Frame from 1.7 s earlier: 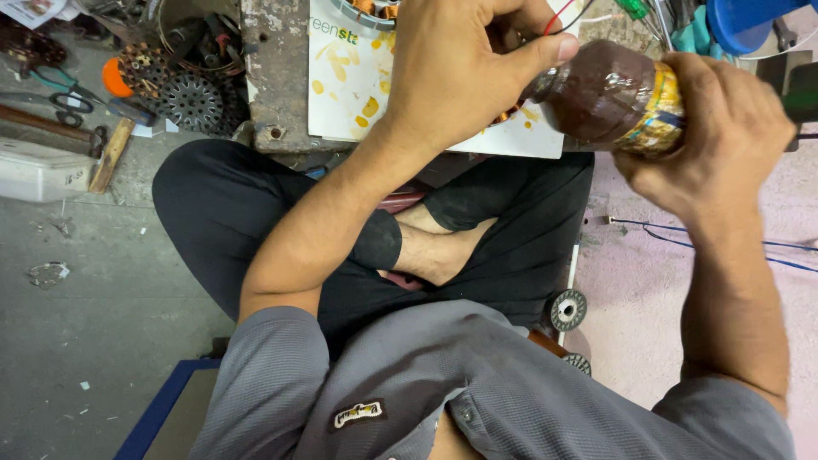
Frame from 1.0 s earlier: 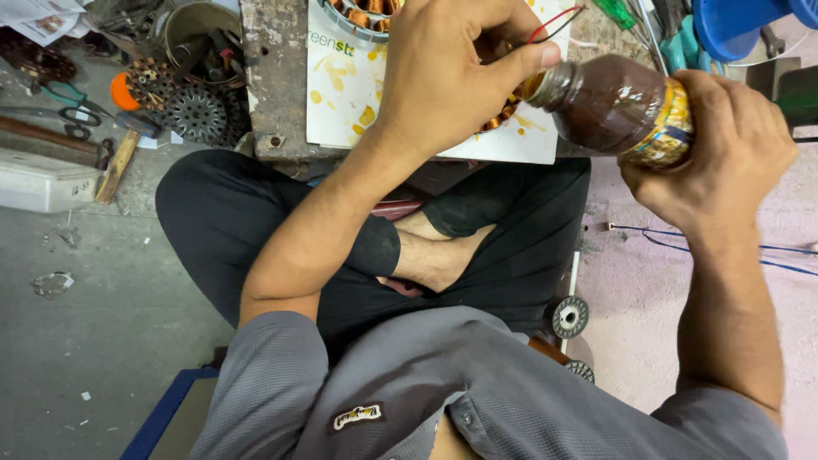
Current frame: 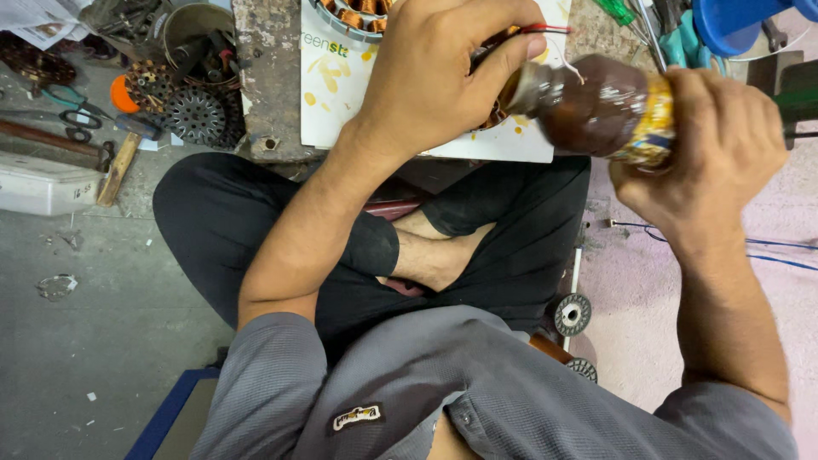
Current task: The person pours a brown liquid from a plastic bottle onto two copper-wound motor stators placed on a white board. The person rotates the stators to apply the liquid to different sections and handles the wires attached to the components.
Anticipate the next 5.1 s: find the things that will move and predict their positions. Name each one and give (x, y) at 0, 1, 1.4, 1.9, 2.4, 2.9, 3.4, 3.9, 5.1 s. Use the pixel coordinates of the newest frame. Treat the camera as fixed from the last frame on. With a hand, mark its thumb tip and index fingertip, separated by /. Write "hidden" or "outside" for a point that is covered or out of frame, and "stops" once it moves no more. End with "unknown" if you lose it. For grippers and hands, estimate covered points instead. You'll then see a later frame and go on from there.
plastic bottle of brown liquid with yellow label: (619, 110) (625, 100) (620, 104) (617, 106) (625, 99) (635, 92) (632, 94) (638, 92) (642, 87)
left hand: (533, 45)/(534, 23) (532, 49)/(528, 27) (522, 43)/(532, 20) (523, 41)/(536, 19) (529, 43)/(532, 18) (513, 51)/(534, 21) (515, 54)/(540, 25) (513, 49)/(540, 23) (485, 43)/(539, 17)
right hand: (663, 137)/(678, 89) (678, 137)/(686, 86) (673, 140)/(684, 88) (675, 141)/(685, 87) (681, 138)/(690, 85) (687, 132)/(696, 82) (689, 139)/(694, 82) (686, 132)/(696, 79) (694, 126)/(704, 75)

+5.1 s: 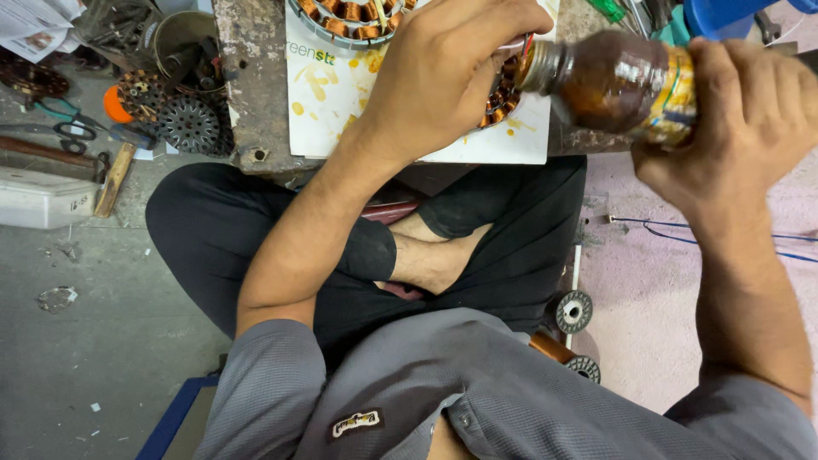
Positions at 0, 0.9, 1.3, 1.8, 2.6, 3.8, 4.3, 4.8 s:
plastic bottle of brown liquid with yellow label: (639, 86) (638, 84) (621, 105) (636, 95) (644, 84) (634, 106) (630, 110) (639, 100)
left hand: (482, 46)/(534, 20) (519, 44)/(539, 22) (519, 39)/(541, 19) (510, 42)/(545, 20) (527, 45)/(542, 31) (537, 41)/(542, 18) (533, 36)/(541, 19) (531, 45)/(538, 29)

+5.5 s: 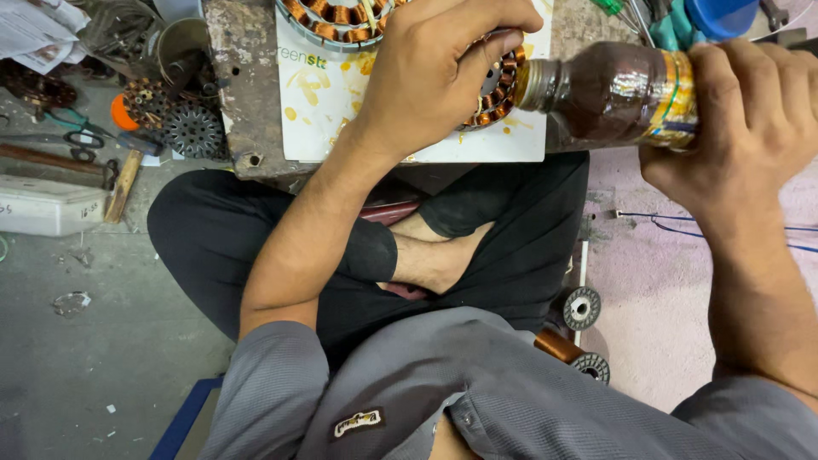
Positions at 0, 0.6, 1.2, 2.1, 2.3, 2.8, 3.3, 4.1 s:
plastic bottle of brown liquid with yellow label: (634, 95) (646, 78) (635, 100) (644, 77) (642, 86) (640, 76) stops

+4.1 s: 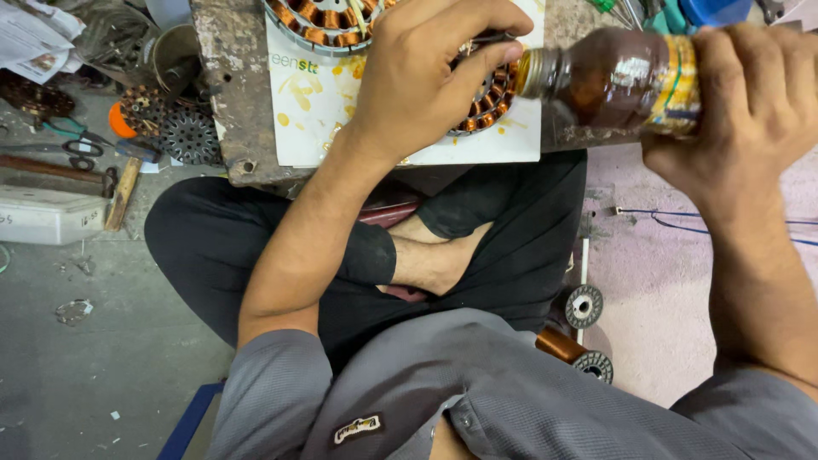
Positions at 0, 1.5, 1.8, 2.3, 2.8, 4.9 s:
plastic bottle of brown liquid with yellow label: (636, 80) (629, 99) (627, 95) (636, 92) (642, 81) hidden
copper-wound motor stator with red and black wires: (464, 80) (469, 80) (468, 77) (470, 81) (472, 80) (621, 48)
left hand: (517, 47)/(516, 23) (513, 40)/(522, 29) (511, 35)/(523, 30) (504, 40)/(522, 30) (501, 37)/(520, 30) (327, 289)/(319, 291)
right hand: (698, 108)/(711, 59) (684, 115)/(700, 68) (692, 110)/(704, 62) (692, 107)/(708, 60) (666, 101)/(706, 57) unknown

